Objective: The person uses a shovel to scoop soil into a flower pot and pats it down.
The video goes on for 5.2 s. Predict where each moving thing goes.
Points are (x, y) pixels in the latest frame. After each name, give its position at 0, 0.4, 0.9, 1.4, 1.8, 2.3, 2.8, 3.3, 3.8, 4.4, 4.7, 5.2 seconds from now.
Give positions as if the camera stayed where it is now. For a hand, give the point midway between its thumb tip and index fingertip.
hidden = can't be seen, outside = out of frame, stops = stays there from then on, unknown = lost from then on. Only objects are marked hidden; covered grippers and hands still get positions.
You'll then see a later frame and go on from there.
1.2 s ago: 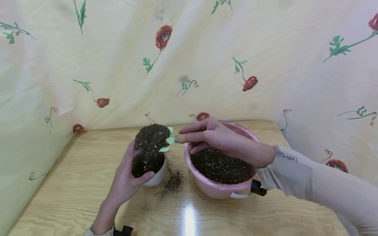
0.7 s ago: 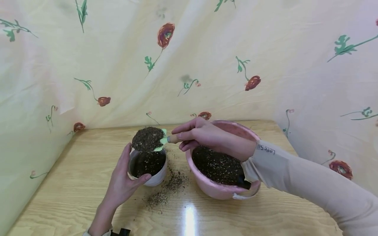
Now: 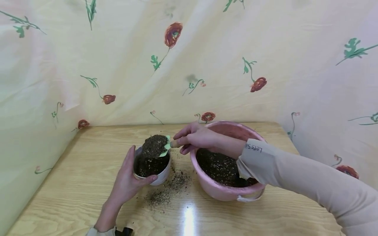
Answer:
green hand shovel with wooden handle: (167, 146) (165, 152) (164, 151) (169, 142) (183, 132) (202, 129) (227, 136) (229, 141) (221, 137) (216, 150) (218, 155) (225, 161)
left hand: (150, 160) (151, 160) (151, 160) (151, 160) (152, 159) (167, 156) (192, 155) (207, 154) stops
right hand: (180, 141) (177, 145) (183, 152) (191, 149) (211, 140) (224, 139) (249, 143) (249, 141) (237, 131) (230, 143) (230, 147) (235, 152)

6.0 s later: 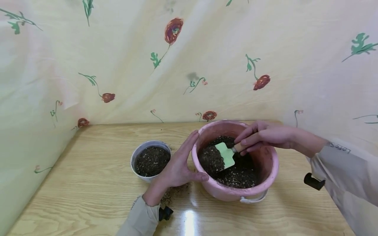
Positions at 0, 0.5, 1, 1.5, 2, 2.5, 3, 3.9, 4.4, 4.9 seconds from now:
green hand shovel with wooden handle: (228, 154) (237, 152) (239, 149) (241, 143) (236, 143) (213, 147) (176, 157) (164, 165) (157, 165) (159, 154)
left hand: (209, 155) (209, 155) (207, 153) (205, 156) (199, 158) (181, 158) (156, 158) (151, 159) stops
right hand: (244, 145) (256, 145) (261, 147) (266, 148) (260, 147) (235, 150) (196, 160) (177, 168) (169, 174) (172, 171)

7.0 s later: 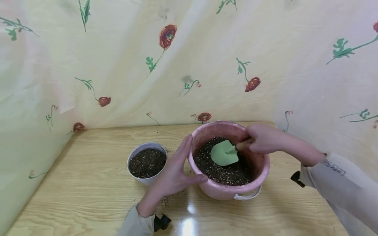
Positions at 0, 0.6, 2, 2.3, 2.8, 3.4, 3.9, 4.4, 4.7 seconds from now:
green hand shovel with wooden handle: (229, 151) (224, 151) (222, 164) (220, 161) (220, 157) (226, 152) (230, 145) (230, 142) (225, 139)
right hand: (246, 150) (242, 144) (236, 160) (233, 158) (234, 154) (243, 152) (249, 149) (249, 144) (244, 141)

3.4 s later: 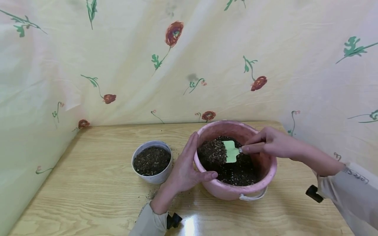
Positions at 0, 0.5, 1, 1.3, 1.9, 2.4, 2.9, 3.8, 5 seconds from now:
green hand shovel with wooden handle: (232, 151) (236, 145) (236, 141) (231, 139) (203, 132) (190, 133) (175, 131) (168, 148) (172, 153)
left hand: (212, 152) (212, 150) (212, 152) (204, 152) (172, 149) (156, 148) (153, 150) (155, 154) (156, 154)
right hand: (249, 151) (256, 149) (255, 144) (251, 141) (220, 132) (207, 133) (191, 132) (186, 146) (185, 139)

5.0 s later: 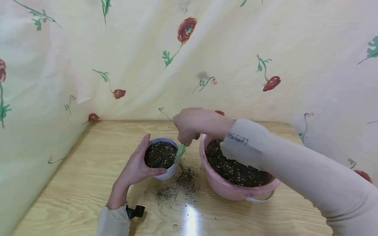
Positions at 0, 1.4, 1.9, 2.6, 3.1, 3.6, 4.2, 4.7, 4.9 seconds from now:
green hand shovel with wooden handle: (180, 151) (240, 142) (242, 141) (235, 141) (228, 150) (232, 159) (239, 153) (242, 145) (244, 141)
left hand: (164, 151) (204, 152) (218, 152) stops
right hand: (194, 138) (260, 143) (262, 141) (253, 138) (242, 145) (245, 155) (254, 149) (261, 143) (263, 142)

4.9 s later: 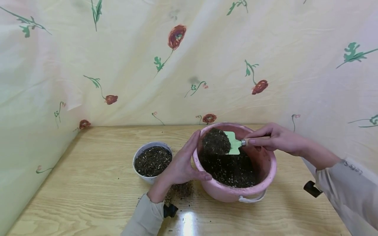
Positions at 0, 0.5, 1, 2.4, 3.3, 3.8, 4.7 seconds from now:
green hand shovel with wooden handle: (235, 143) (234, 136) (224, 131) (176, 138) (170, 146) (168, 144) (189, 122)
left hand: (211, 154) (211, 154) (203, 154) (151, 151) unknown
right hand: (253, 143) (252, 135) (241, 131) (191, 138) (182, 145) (186, 145) (214, 130)

